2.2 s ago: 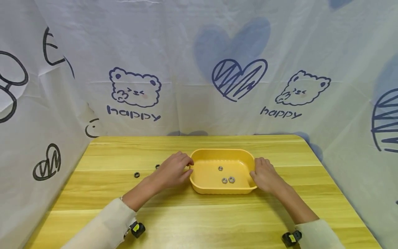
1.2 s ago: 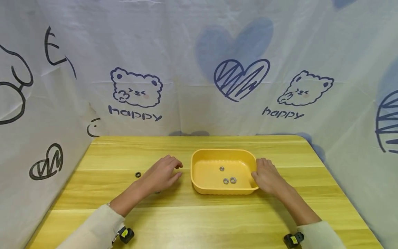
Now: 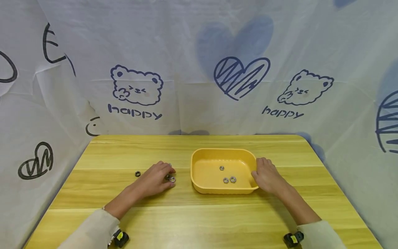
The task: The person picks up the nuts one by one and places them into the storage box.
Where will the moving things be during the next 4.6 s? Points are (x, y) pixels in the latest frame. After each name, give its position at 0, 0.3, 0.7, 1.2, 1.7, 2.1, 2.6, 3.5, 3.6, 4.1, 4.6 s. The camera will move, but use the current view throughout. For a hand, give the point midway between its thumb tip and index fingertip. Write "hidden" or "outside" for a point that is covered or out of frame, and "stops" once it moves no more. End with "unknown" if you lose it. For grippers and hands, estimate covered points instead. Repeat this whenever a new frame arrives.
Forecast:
silver hex nut: (173, 180) (173, 180) (173, 179) (172, 179) (172, 178) (173, 175) (176, 170) (180, 163) (182, 162) (188, 160) (197, 159)
left hand: (175, 176) (175, 177) (175, 177) (175, 177) (175, 177) (175, 173) (177, 168) (181, 161) (182, 161) (189, 158) (197, 158)

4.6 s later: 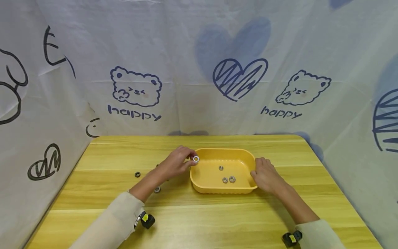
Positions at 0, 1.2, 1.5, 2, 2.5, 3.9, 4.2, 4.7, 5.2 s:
silver hex nut: (196, 159) (213, 163) (215, 163) (218, 165) (221, 167) (222, 174) stops
left hand: (196, 158) (212, 163) (214, 163) (216, 165) (220, 166) (217, 174) (217, 173) (216, 173) (218, 168)

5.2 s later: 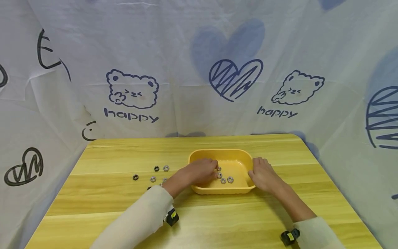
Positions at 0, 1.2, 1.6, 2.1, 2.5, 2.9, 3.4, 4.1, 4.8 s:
left hand: (216, 168) (198, 163) (193, 162) (188, 163) (183, 164) (178, 166) (171, 170) (167, 177) (167, 178)

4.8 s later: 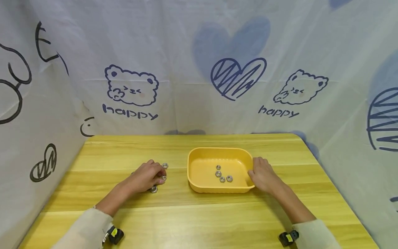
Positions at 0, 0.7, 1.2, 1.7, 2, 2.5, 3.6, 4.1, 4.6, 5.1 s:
silver hex nut: (164, 178) (166, 175) (169, 170) (173, 165) (178, 162) (186, 160) (201, 157) (208, 158) (213, 160) (216, 164)
left hand: (166, 176) (168, 174) (170, 167) (175, 162) (180, 161) (187, 159) (200, 157) (208, 158) (212, 159) (215, 162)

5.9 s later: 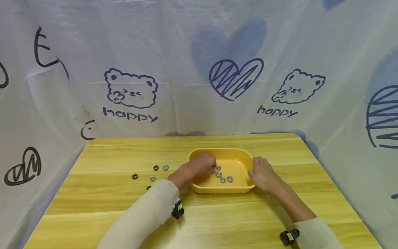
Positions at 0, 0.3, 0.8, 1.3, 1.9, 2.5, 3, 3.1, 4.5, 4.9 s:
left hand: (212, 168) (213, 170) (214, 170) (213, 170) (211, 171) (211, 166) (210, 166) (209, 165) (192, 161) (188, 158)

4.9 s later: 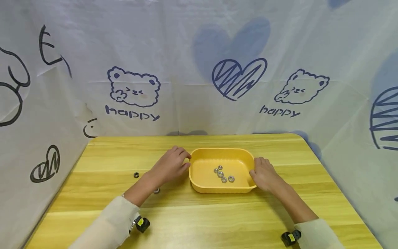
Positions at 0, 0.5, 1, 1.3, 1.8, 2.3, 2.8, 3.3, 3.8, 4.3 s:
left hand: (190, 158) (180, 159) (173, 161) (172, 162) (170, 163) stops

